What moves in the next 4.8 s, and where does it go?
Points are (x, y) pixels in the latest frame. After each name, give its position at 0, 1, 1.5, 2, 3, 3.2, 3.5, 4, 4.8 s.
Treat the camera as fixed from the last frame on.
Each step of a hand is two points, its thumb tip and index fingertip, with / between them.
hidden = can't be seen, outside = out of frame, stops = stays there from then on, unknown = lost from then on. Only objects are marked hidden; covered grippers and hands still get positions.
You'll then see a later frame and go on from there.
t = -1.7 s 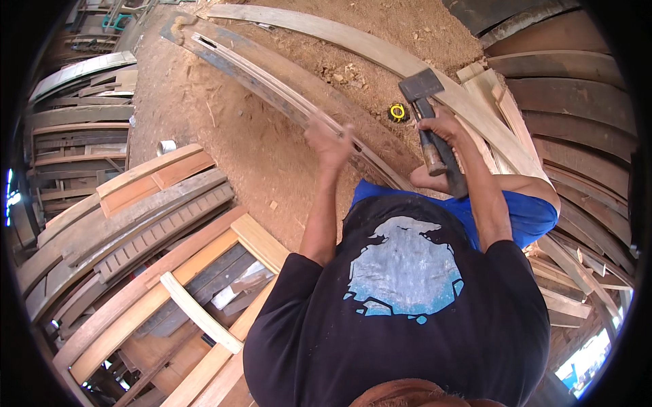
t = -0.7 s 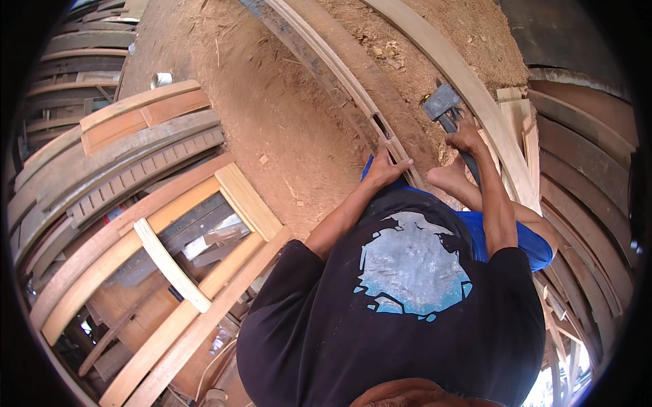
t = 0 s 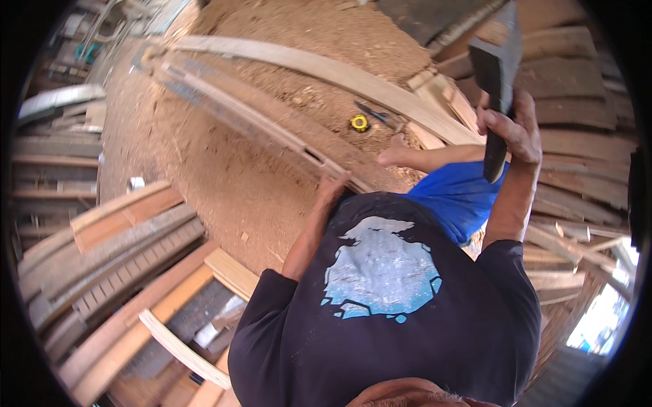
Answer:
hatchet with dark handle: (499, 90) (460, 203) (455, 203) (467, 228) (441, 133) (445, 135) (423, 122) (463, 81) (294, 61)
chisel with pale-ended handle: hidden hidden hidden hidden (324, 112) (285, 125) (284, 126) (276, 135) (292, 141)
long grooved wooden beam with mortises: (314, 157) (291, 162) (283, 167) (302, 163) (317, 164) stops
left hand: (349, 172)/(341, 171) (326, 177)/(321, 175) (322, 182)/(321, 183) (339, 188)/(334, 195) (350, 106)/(342, 106) (300, 105)/(296, 110) (287, 110)/(285, 113) (283, 118)/(282, 122) (305, 129)/(300, 132)
right hand: (482, 115)/(478, 98) (452, 201)/(453, 200) (443, 206)/(445, 207) (467, 199)/(464, 201) (422, 146)/(426, 135) (424, 148)/(428, 141) (414, 147)/(417, 141) (425, 106)/(429, 95) (295, 90)/(292, 66)

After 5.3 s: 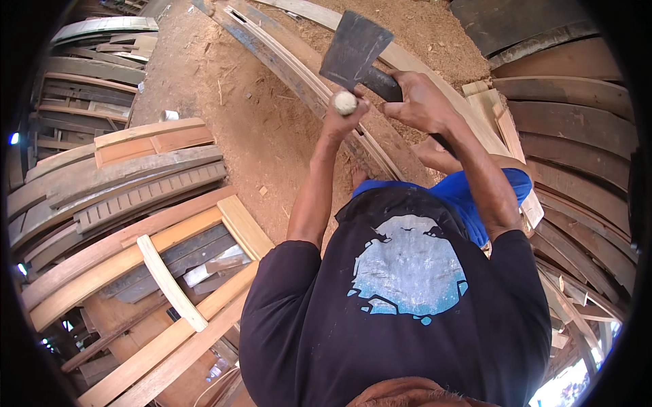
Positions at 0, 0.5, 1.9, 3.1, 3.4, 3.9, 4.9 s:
hatchet with dark handle: (379, 81) (445, 67) (543, 98) (385, 103) (412, 82) (395, 96) (440, 108)
chisel with pale-ended handle: (346, 107) (390, 167) (335, 89) (349, 116) (330, 91) (343, 112) (319, 78)
left hand: (367, 103)/(359, 98) (404, 172)/(408, 165) (352, 82)/(348, 77) (365, 115)/(365, 107) (351, 93)/(349, 84) (355, 99)/(349, 91) (333, 65)/(329, 60)
right hand: (388, 109)/(386, 85) (418, 95)/(427, 85) (490, 111)/(501, 103) (404, 127)/(400, 112) (401, 108)/(401, 91) (389, 118)/(391, 107) (414, 117)/(417, 117)

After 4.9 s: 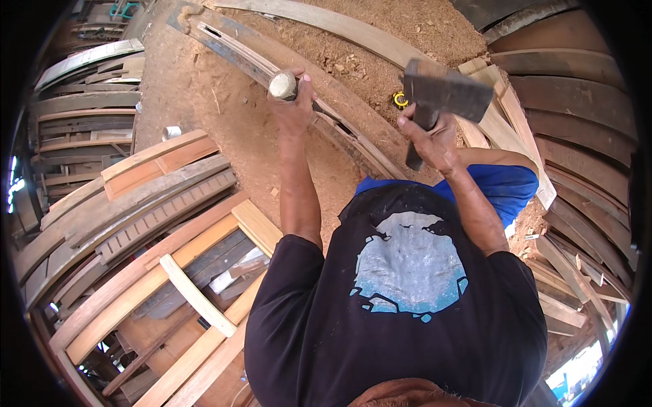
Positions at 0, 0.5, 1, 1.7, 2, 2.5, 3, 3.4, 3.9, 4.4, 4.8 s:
hatchet with dark handle: (430, 107) (481, 114) (491, 153) (465, 198) (471, 193) (425, 159) (468, 226) (430, 160) (422, 124) (384, 109) (473, 74)
chisel with pale-ended handle: (295, 95) (350, 124) (375, 143) (373, 141) (371, 143) (368, 143) (363, 132) (373, 148) (367, 132) (348, 120) (341, 113)
left hand: (307, 77)/(302, 72) (369, 115)/(362, 106) (396, 152)/(396, 139) (394, 147)/(396, 136) (394, 149)/(393, 137) (389, 147)/(388, 136) (379, 140)/(376, 123) (390, 150)/(390, 136) (381, 132)/(381, 120) (366, 116)/(363, 105) (357, 109)/(353, 100)
right hand: (402, 121)/(405, 120) (442, 130)/(447, 105) (447, 161)/(457, 141) (430, 198)/(431, 185) (434, 195)/(440, 181) (424, 164)/(422, 150) (429, 198)/(438, 181) (429, 169)/(426, 156) (422, 145)/(423, 130) (390, 121)/(392, 100) (379, 103)/(381, 96)

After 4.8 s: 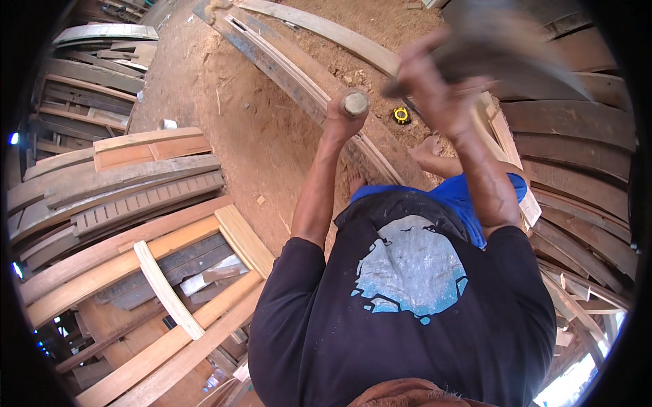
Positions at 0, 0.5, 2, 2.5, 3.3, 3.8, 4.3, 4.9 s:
hatchet with dark handle: (474, 56) (416, 31) (412, 159) (410, 155) (440, 84) (372, 71) (380, 97) (416, 109)
chisel with pale-ended handle: (352, 107) (340, 102) (312, 76) (350, 132) (314, 99) (336, 101) (346, 119) (386, 178)
left hand: (367, 105)/(365, 96) (355, 94)/(352, 90) (331, 64)/(323, 62) (358, 142)/(353, 135) (329, 84)/(321, 86) (353, 89)/(344, 84) (368, 112)/(361, 99) (403, 184)/(402, 185)
right hand: (402, 74)/(404, 70) (383, 65)/(387, 59) (396, 162)/(391, 149) (391, 156)/(389, 146) (397, 93)/(411, 77) (370, 90)/(374, 77) (387, 114)/(388, 102) (393, 124)/(396, 106)

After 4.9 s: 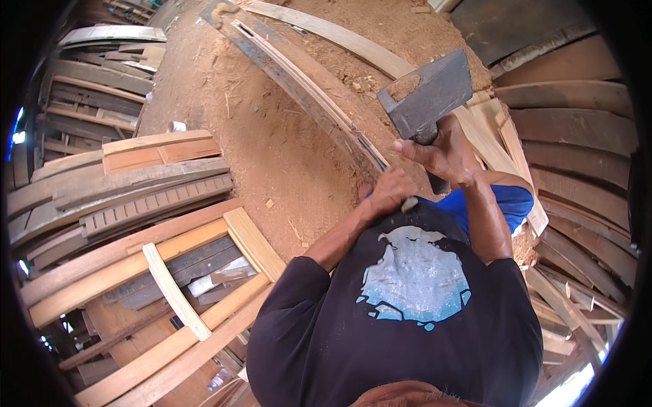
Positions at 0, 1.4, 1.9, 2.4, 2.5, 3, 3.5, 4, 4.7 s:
hatchet with dark handle: (426, 120) (500, 126) (438, 111) (422, 149) (430, 161) (438, 117) (414, 102) (412, 123) (446, 202)
chisel with pale-ended handle: (394, 183) (327, 110) (355, 125) (328, 97) (321, 97) (406, 120) (437, 139) (394, 119) (394, 119)
long grooved wooden beam with mortises: (365, 144) (365, 144) (365, 144) (365, 144) (365, 144) (365, 144) (364, 136) (365, 140) (391, 160)
left hand: (410, 190)/(410, 191) (343, 92)/(330, 94) (370, 111)/(362, 98) (337, 83)/(328, 82) (329, 79)/(322, 79) (432, 126)/(437, 111) (374, 147)/(381, 134) (371, 149)/(374, 147) (363, 141)/(373, 133)
right hand: (402, 136)/(405, 116) (417, 109)/(435, 100) (398, 114)/(401, 94) (408, 141)/(401, 139) (403, 155)/(404, 150) (426, 111)/(424, 107) (409, 111)/(415, 100) (392, 124)/(407, 120) (432, 177)/(451, 170)

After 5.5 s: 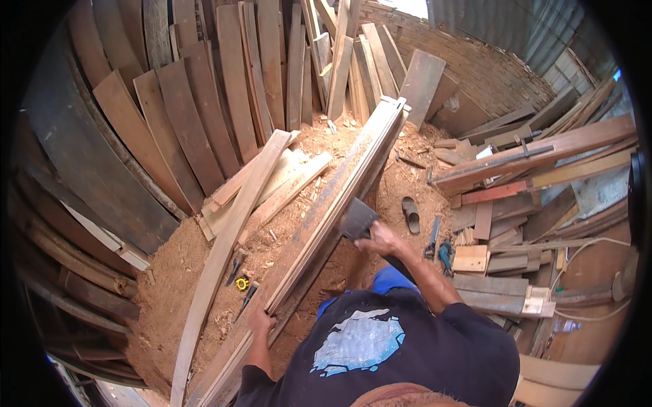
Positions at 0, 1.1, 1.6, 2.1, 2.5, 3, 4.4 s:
hatchet with dark handle: (371, 234) (343, 311) (339, 319) (304, 330) (294, 339) (292, 348) (336, 348)
long grooved wooden beam with mortises: (290, 283) (268, 315) (270, 304) (292, 295) (293, 294) (291, 292) (270, 324)
left hand: (271, 319)/(262, 311) (264, 339)/(251, 321) (243, 345)/(259, 331) (255, 349)/(278, 334) (255, 349)/(274, 328) (253, 352)/(280, 337) (262, 348)/(252, 336)
right hand: (355, 243)/(361, 244) (331, 307)/(331, 309) (327, 315)/(328, 312) (295, 335)/(304, 326) (288, 344)/(297, 335) (283, 353)/(290, 341) (333, 354)/(343, 353)

